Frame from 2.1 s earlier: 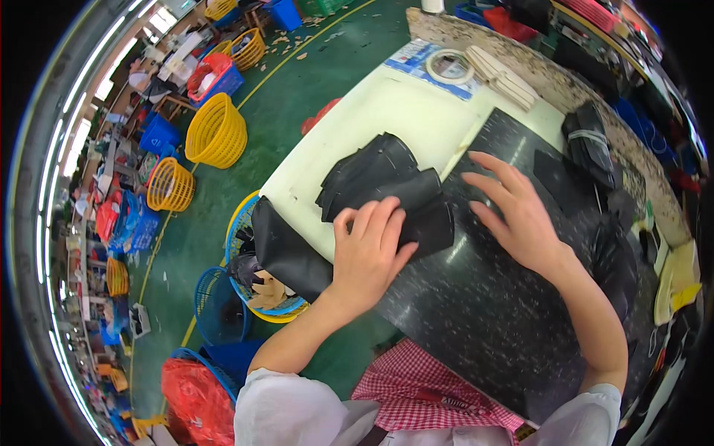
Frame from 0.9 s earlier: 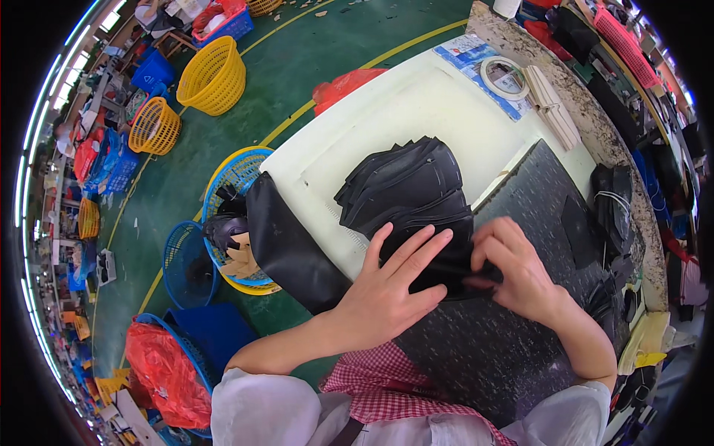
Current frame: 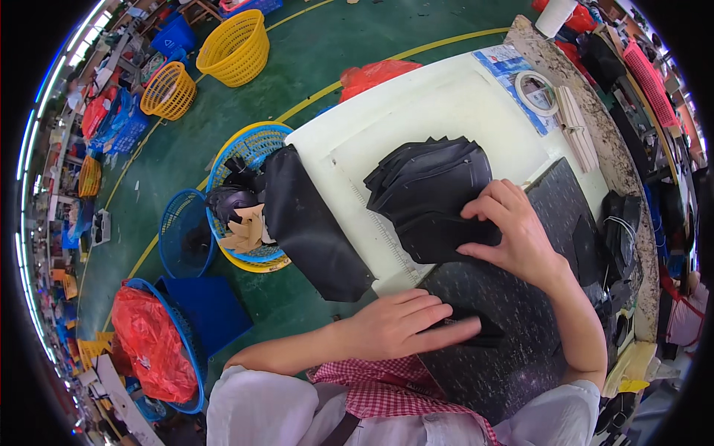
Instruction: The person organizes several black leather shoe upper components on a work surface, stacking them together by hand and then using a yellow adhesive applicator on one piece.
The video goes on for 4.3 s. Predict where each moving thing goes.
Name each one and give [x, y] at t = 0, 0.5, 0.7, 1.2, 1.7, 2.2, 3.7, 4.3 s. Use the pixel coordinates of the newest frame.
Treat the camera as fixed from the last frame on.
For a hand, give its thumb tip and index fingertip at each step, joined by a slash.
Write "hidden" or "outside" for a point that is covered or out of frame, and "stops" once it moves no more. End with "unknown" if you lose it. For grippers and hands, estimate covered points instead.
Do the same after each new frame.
stack of black leather pieces: [431, 198] [427, 188] [426, 184] [424, 191] [427, 191] [427, 193] [416, 191] [497, 294]
left hand: [429, 337]/[459, 323] [428, 328]/[455, 305] [431, 310]/[457, 276] [433, 327]/[445, 290] [440, 315]/[442, 279] [432, 320]/[453, 284] [443, 318]/[467, 255] [430, 303]/[464, 261]
right hand: [473, 245]/[473, 211] [469, 205]/[469, 164] [474, 249]/[469, 219] [469, 224]/[478, 202] [458, 236]/[464, 216] [465, 218]/[459, 182] [451, 202]/[427, 163] [494, 253]/[482, 228]

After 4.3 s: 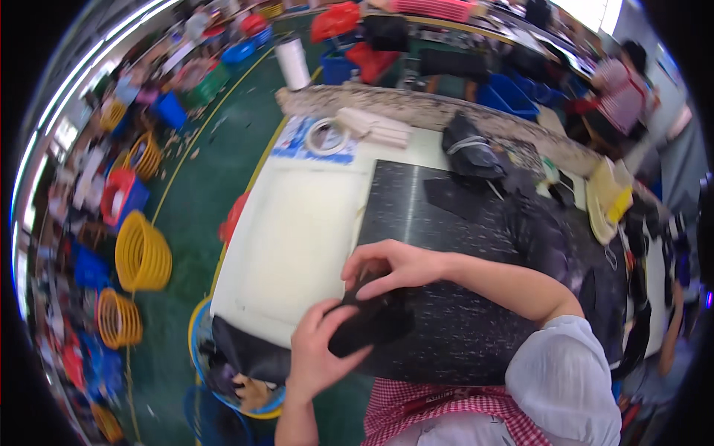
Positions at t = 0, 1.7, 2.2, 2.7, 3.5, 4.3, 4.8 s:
stack of black leather pieces: [370, 314] [301, 239] stops
black leather piece with folded edge: hidden [495, 365] [514, 388] [528, 383] [521, 358] [465, 376] [465, 379]
left hand: [363, 347]/[350, 308] [464, 387]/[471, 380] [487, 403]/[495, 402] [514, 390]/[527, 379] [505, 376]/[513, 358] [448, 365]/[455, 352] [448, 376]/[461, 362]
right hand: [361, 286]/[344, 277] [531, 368]/[553, 338] [534, 395]/[536, 386] [525, 394]/[534, 376] [517, 392]/[529, 356] [475, 370]/[478, 358] [480, 379]/[478, 363]

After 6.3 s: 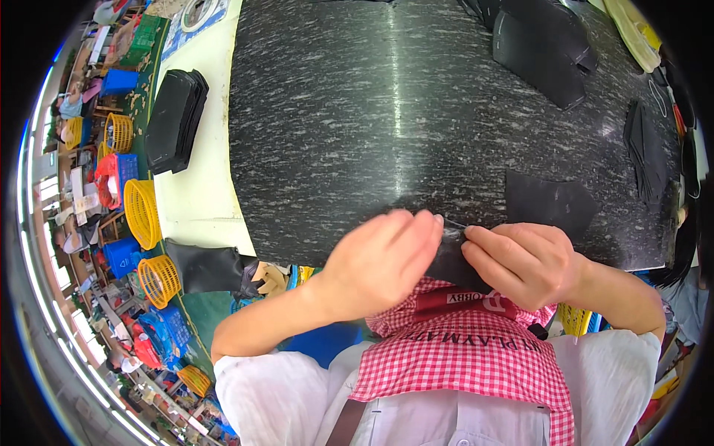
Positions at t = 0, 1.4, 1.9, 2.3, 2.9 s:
black leather piece with folded edge: [448, 252] [450, 255] [399, 260] [453, 253] [529, 215]
left hand: [412, 251]/[435, 219] [423, 254]/[438, 221] [428, 276]/[432, 251] [465, 259]/[462, 231] [495, 205]/[500, 182]
right hand: [487, 263]/[474, 243] [484, 262]/[473, 245] [509, 245]/[498, 215] [502, 265]/[500, 246] [565, 207]/[570, 186]

